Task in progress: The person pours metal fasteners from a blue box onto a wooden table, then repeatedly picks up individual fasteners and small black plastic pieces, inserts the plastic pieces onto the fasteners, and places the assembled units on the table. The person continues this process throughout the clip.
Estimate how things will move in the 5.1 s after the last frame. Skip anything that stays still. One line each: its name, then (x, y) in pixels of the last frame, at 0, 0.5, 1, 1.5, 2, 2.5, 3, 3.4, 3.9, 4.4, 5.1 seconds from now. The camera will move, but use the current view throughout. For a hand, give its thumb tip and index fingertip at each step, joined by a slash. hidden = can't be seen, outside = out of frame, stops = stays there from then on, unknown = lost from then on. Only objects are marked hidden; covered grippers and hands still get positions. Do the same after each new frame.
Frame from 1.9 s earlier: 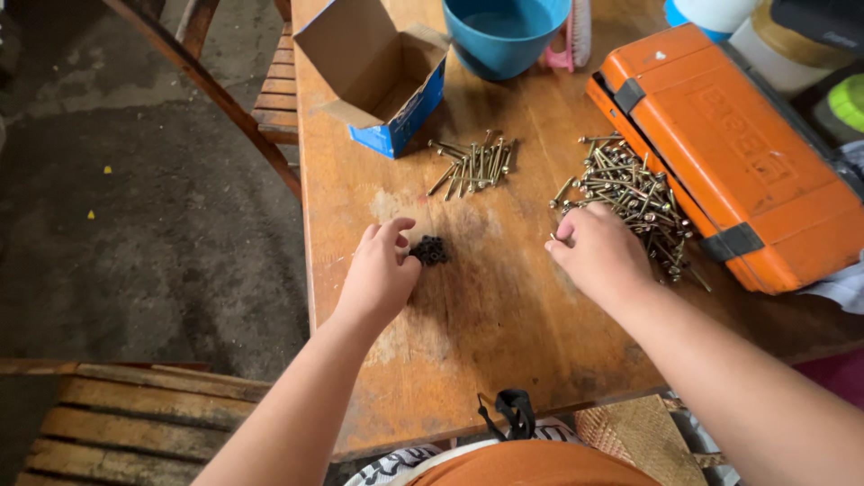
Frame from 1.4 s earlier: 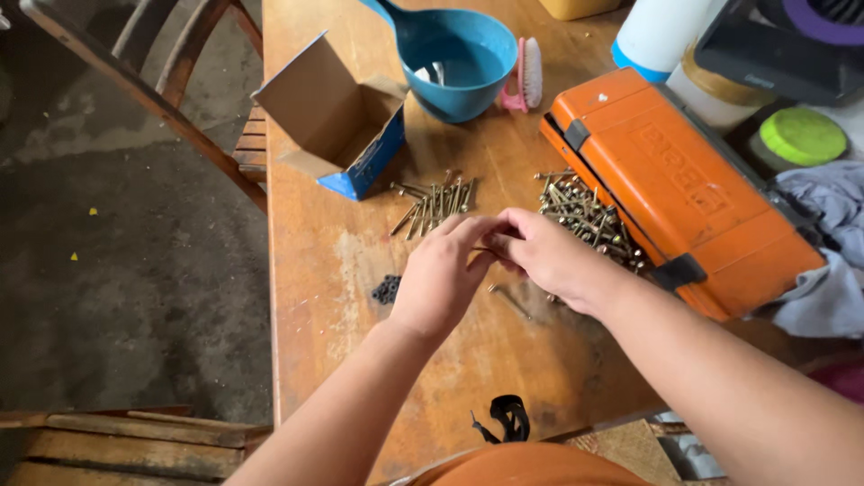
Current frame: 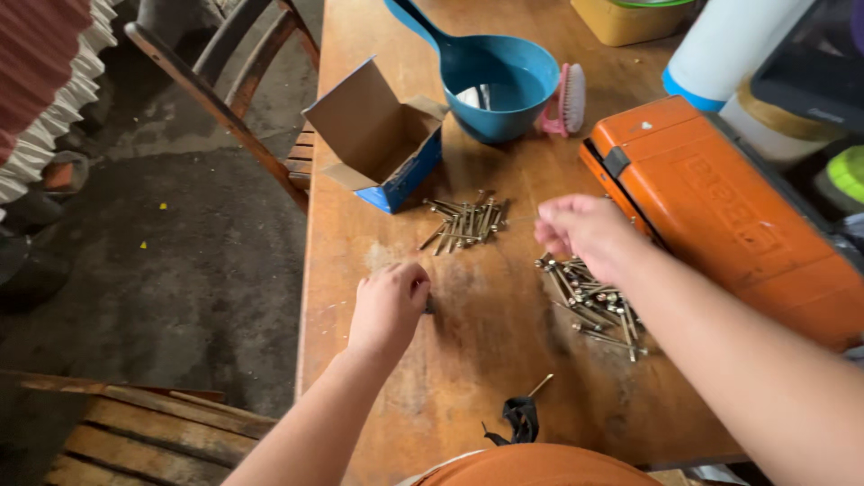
brass screw: hidden (529, 247) (531, 273) (527, 270) (518, 236) (497, 220) stops
brass screw: hidden hidden hidden hidden hidden (546, 267) (527, 282) (500, 280) (500, 276) (507, 290) (507, 256)
left hand: (428, 282)/(423, 285) (397, 293)/(395, 281) (532, 283)/(520, 269) (526, 283)/(514, 272) (456, 289)/(442, 294) (396, 315)/(394, 298) (486, 300)/(474, 266) (480, 290)/(482, 283) (494, 292)/(478, 281) (500, 300)/(496, 296) (425, 300)/(426, 301)
right hand: (547, 211)/(543, 215) (522, 253)/(527, 248) (551, 273)/(539, 285) (542, 264)/(533, 269) (542, 224)/(535, 224) (547, 278)/(548, 262) (527, 264)/(535, 263) (501, 280)/(505, 284) (508, 268)/(513, 277) (519, 282)/(517, 291) (521, 248)/(534, 249)

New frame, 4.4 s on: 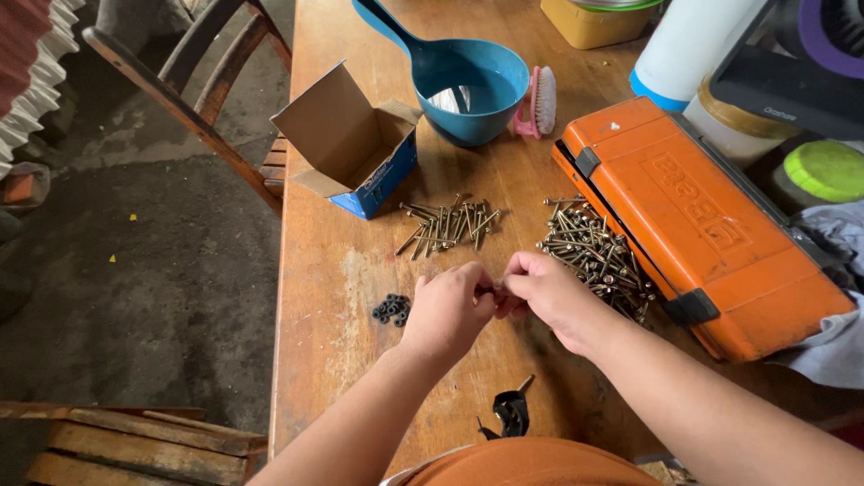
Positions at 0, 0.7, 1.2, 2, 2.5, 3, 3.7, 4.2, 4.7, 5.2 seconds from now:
brass screw with washer: hidden hidden (539, 285) (502, 345) stops
brass screw: (494, 289) (493, 255) (492, 233) (492, 233) (492, 233) (492, 233) hidden hidden hidden hidden
brass screw: hidden hidden hidden (539, 272) (570, 254) (553, 280) (534, 271) (513, 281) (515, 214) hidden
left hand: (487, 299)/(483, 295) (413, 303)/(414, 303) (378, 310)/(385, 302) (461, 284)/(466, 280) (590, 272)/(570, 242) (561, 298)/(547, 291) (539, 288)/(522, 282) (510, 291)/(498, 290) (436, 321)/(429, 317) (430, 314)/(427, 304)
right hand: (505, 281)/(504, 290) (506, 247)/(519, 247) (532, 302)/(536, 281) (556, 300)/(554, 293) (587, 240)/(583, 251) (563, 279)/(562, 279) (548, 261)/(546, 263) (530, 272)/(534, 268) (576, 213)/(570, 205) (571, 268)/(563, 256)

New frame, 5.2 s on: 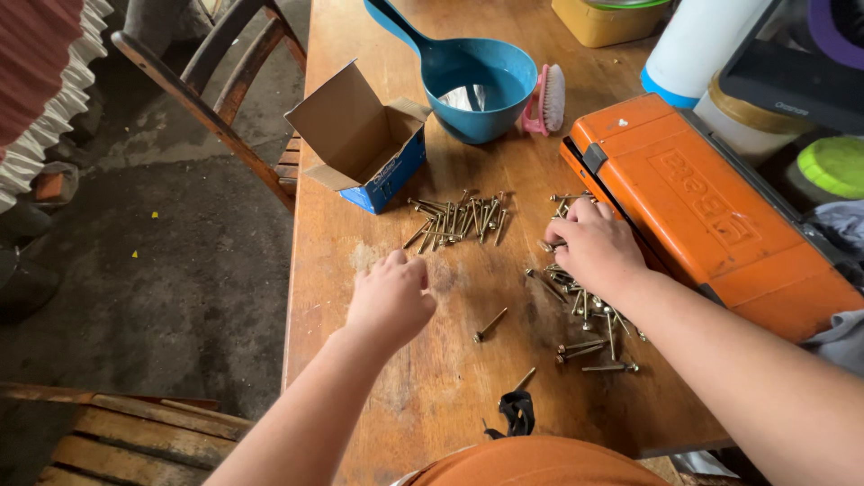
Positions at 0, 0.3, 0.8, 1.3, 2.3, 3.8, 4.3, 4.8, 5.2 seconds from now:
brass screw: (548, 246) (562, 232) (527, 247) (497, 261) (493, 236) (500, 220) stops
small black washer: hidden hidden hidden hidden hidden hidden hidden (354, 392) (342, 371)
left hand: (419, 296)/(417, 287) (494, 279)/(485, 273) (512, 231)/(524, 231) (498, 277)/(499, 272) (416, 309)/(416, 307) (573, 289)/(548, 274) (475, 300)/(468, 297) (378, 285)/(383, 278) (338, 285)/(341, 278)
right hand: (562, 255)/(555, 244) (571, 233)/(575, 230) (538, 253)/(532, 260) (497, 259)/(494, 268) (488, 231)/(493, 225) (567, 267)/(564, 257) (577, 258)/(582, 249) (450, 276)/(442, 274) (358, 376)/(344, 374)

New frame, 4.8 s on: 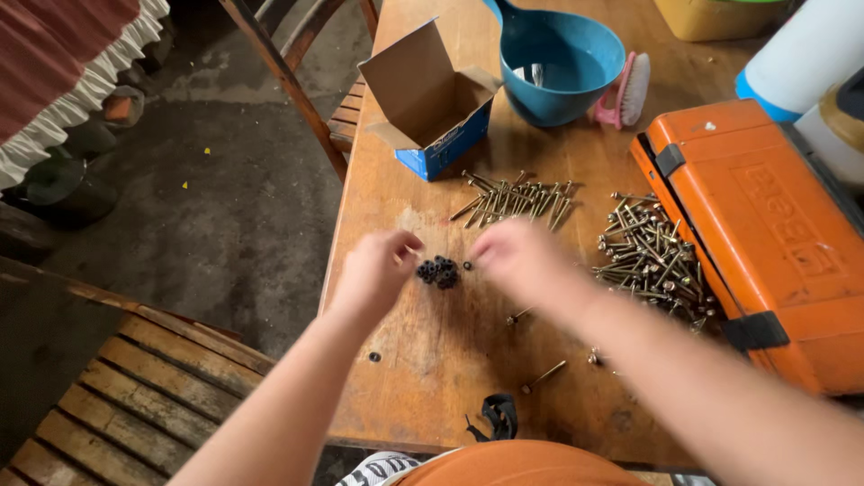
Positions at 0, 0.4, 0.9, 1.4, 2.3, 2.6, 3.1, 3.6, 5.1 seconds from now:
brass screw: hidden hidden hidden (581, 241) (541, 234) (551, 237) (584, 240) (588, 182) hidden
brass screw: hidden hidden hidden hidden hidden hidden hidden (597, 241) (543, 277)
small black washer: (374, 356) (365, 334) hidden hidden hidden hidden hidden hidden hidden
left hand: (414, 257)/(420, 250) (375, 249)/(378, 242) (400, 251)/(409, 237) (508, 263)/(511, 243) (544, 244)/(525, 241) (550, 245)/(539, 238) (538, 247)/(528, 245) (428, 284)/(432, 270) (534, 290)/(518, 284)
right hand: (489, 261)/(481, 257) (381, 342)/(367, 337) (477, 260)/(479, 254) (574, 246)/(582, 239) (556, 227)/(556, 233) (559, 230)/(559, 236) (617, 233)/(624, 236) (604, 242)/(599, 232) (572, 270)/(579, 273)

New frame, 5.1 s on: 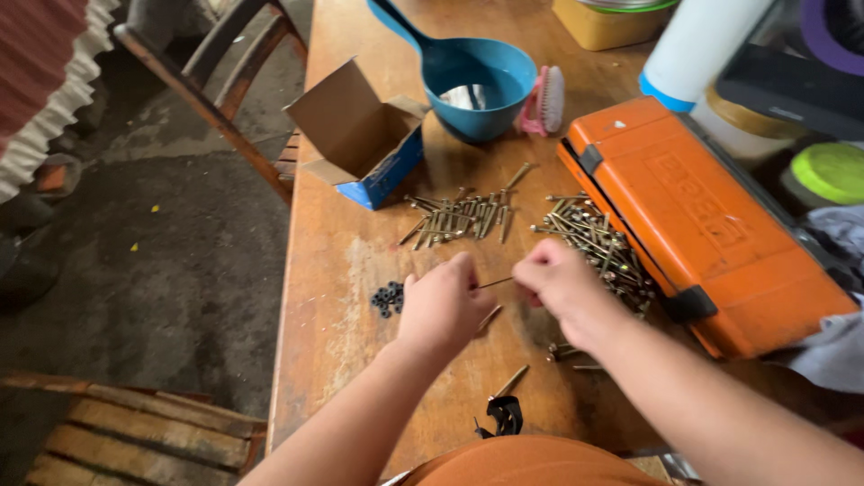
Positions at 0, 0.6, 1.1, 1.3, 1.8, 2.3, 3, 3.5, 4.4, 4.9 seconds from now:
brass screw: (495, 282) (530, 223) (530, 223) (530, 223) (530, 223) (530, 223) (530, 223) hidden hidden hidden
brass screw: hidden (537, 232) (490, 253) (520, 258) (509, 265) (476, 254) hidden hidden hidden hidden
brass screw: hidden hidden hidden hidden hidden hidden (564, 246) (595, 222) (573, 208) (588, 220)
left hand: (483, 296)/(468, 293) (384, 299)/(383, 285) (509, 266)/(497, 244) (522, 266)/(509, 256) (507, 279)/(491, 277) (424, 300)/(407, 303) (474, 255)/(492, 241) (516, 209)/(518, 192) (522, 169)/(517, 142) (518, 165)/(498, 148)
right hand: (518, 271)/(525, 273) (535, 238)/(537, 230) (518, 241)/(514, 242) (532, 249)/(523, 258) (520, 254)/(520, 261) (500, 238)/(504, 238) (561, 250)/(565, 244) (611, 208)/(617, 207) (581, 199)/(585, 200) (596, 219)/(600, 224)

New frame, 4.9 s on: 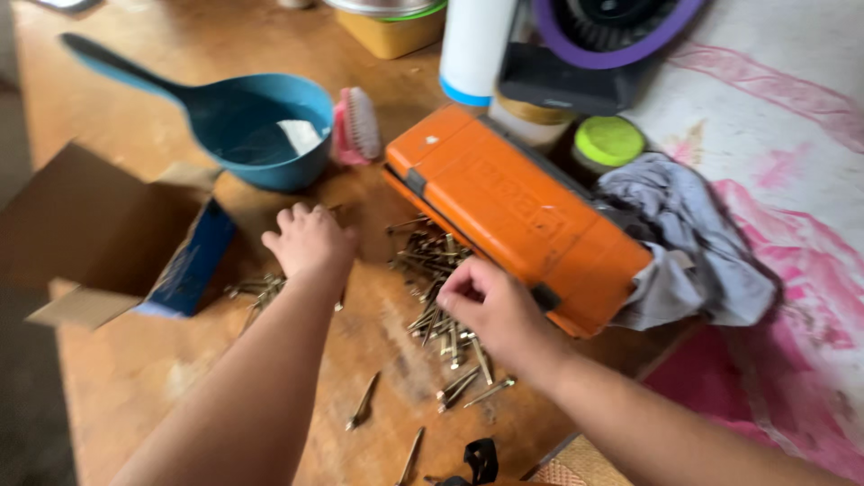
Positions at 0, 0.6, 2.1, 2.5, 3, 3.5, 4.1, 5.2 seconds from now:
brass screw: (435, 302) (362, 308) (364, 405) (337, 311) hidden hidden hidden hidden
brass screw: hidden hidden hidden hidden (397, 262) (389, 333) (390, 387) (364, 335)
left hand: (350, 233)/(322, 218) (284, 314)/(263, 287) (360, 420)/(336, 410) (257, 481)/(254, 468) (222, 482)/(209, 461) (276, 430)/(252, 416) (381, 418)/(368, 411) (263, 478)/(249, 464)
right hand: (442, 300)/(448, 301) (382, 281)/(388, 282) (369, 388)/(379, 391) (376, 291)/(381, 285) (397, 279)/(399, 279) (393, 314)/(393, 315) (403, 377)/(405, 379) (414, 331)/(419, 316)

